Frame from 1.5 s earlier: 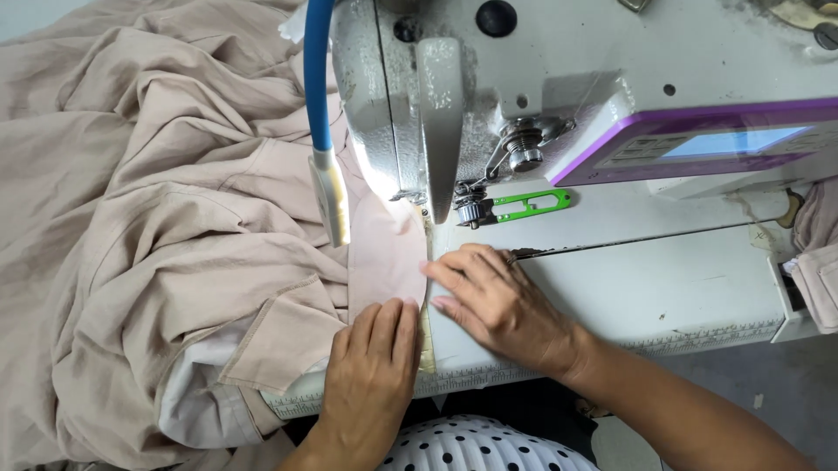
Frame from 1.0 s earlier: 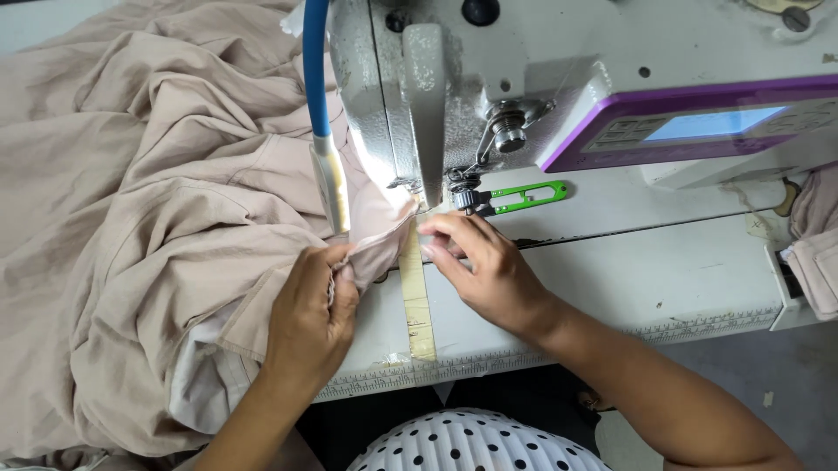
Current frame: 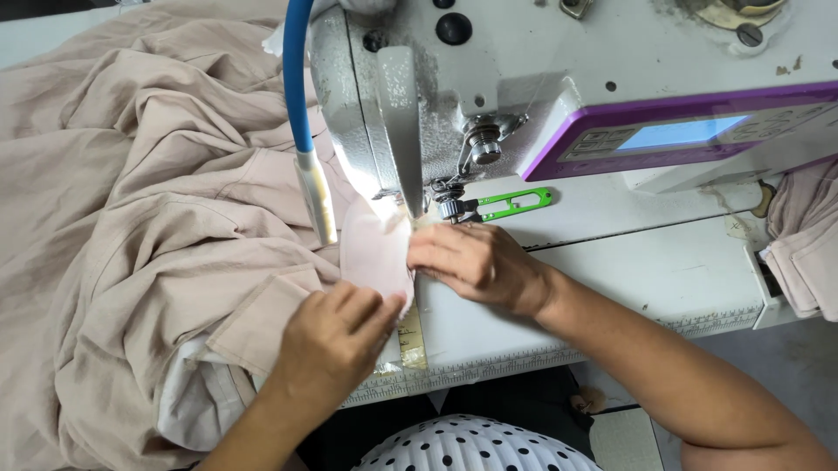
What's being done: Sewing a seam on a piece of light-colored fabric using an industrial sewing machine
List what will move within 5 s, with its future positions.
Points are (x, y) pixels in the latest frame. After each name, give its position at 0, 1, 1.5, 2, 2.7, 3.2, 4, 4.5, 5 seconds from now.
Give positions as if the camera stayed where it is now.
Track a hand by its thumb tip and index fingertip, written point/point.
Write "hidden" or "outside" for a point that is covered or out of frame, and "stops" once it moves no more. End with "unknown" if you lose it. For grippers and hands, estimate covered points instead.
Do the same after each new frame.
pale pinkish-beige garment: (236, 246) (248, 244) (250, 243) (249, 243) (241, 247) (241, 242) (241, 214) (237, 209) (235, 203)
left hand: (389, 314)/(398, 293) (402, 321)/(410, 300) (398, 319)/(407, 304) (394, 316)/(406, 299) (405, 320)/(406, 299) (413, 277)/(407, 241) (384, 268)/(393, 229) (373, 248)/(373, 232) (369, 239)/(358, 232)
right hand: (419, 261)/(407, 258) (458, 273)/(419, 264) (455, 261)/(416, 247) (439, 264)/(419, 259) (455, 272)/(417, 263) (463, 268)/(413, 258) (462, 264)/(408, 259) (456, 250)/(401, 242) (454, 245)/(398, 232)

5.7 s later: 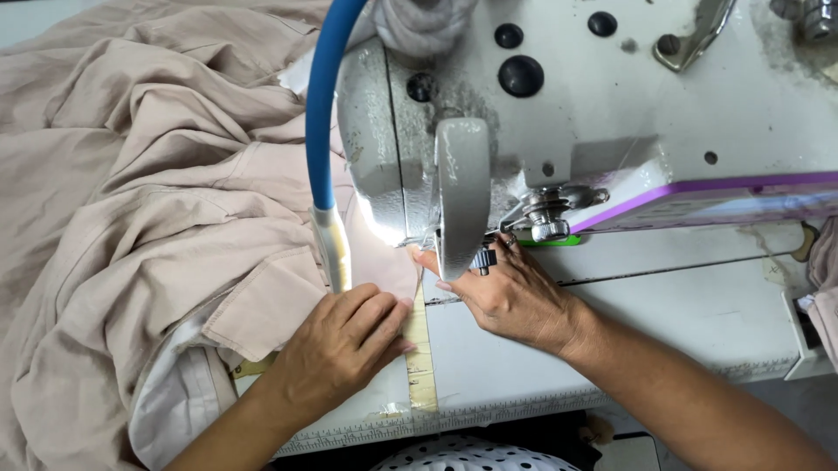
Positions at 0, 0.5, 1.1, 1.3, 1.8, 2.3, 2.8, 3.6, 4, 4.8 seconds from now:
left hand: (408, 335)/(405, 302) (384, 307)/(396, 297) (396, 316)/(405, 307) (393, 317)/(406, 312) (394, 324)/(410, 316) (401, 330)/(410, 324) (391, 262)/(363, 235) (392, 247)/(390, 242) (391, 243)/(381, 246) (396, 228)/(371, 235)
right hand: (449, 278)/(415, 253) (441, 283)/(416, 252) (441, 285)/(422, 262) (436, 295)/(411, 267) (427, 302)/(413, 258) stops

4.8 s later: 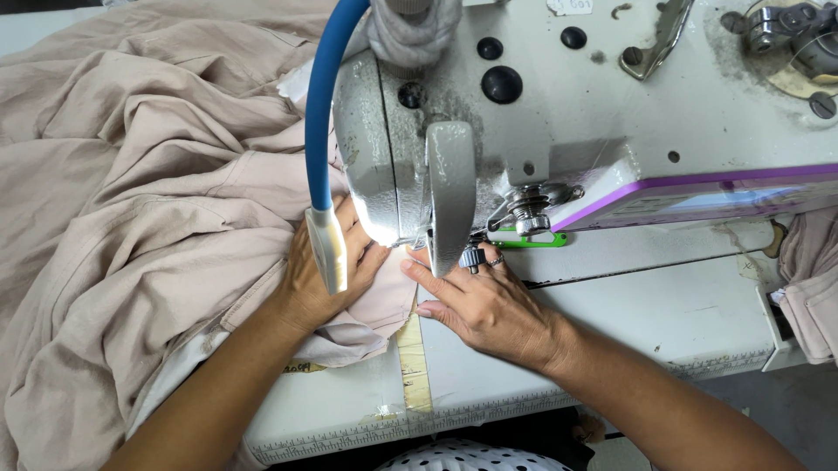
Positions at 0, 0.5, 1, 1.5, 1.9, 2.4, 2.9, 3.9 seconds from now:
left hand: (391, 237)/(366, 244) (391, 236)/(377, 238) (394, 238)/(380, 241) (394, 234)/(384, 230) (386, 237)/(382, 222) (384, 234)/(372, 226) (390, 246)/(387, 252) (398, 252)/(385, 258)
right hand: (423, 310)/(409, 265) (494, 255)/(494, 242) (423, 273)/(413, 244) (425, 277)/(416, 248) (424, 279)/(413, 246) (426, 280)/(413, 250) (425, 279)/(411, 248) (423, 286)/(416, 253)

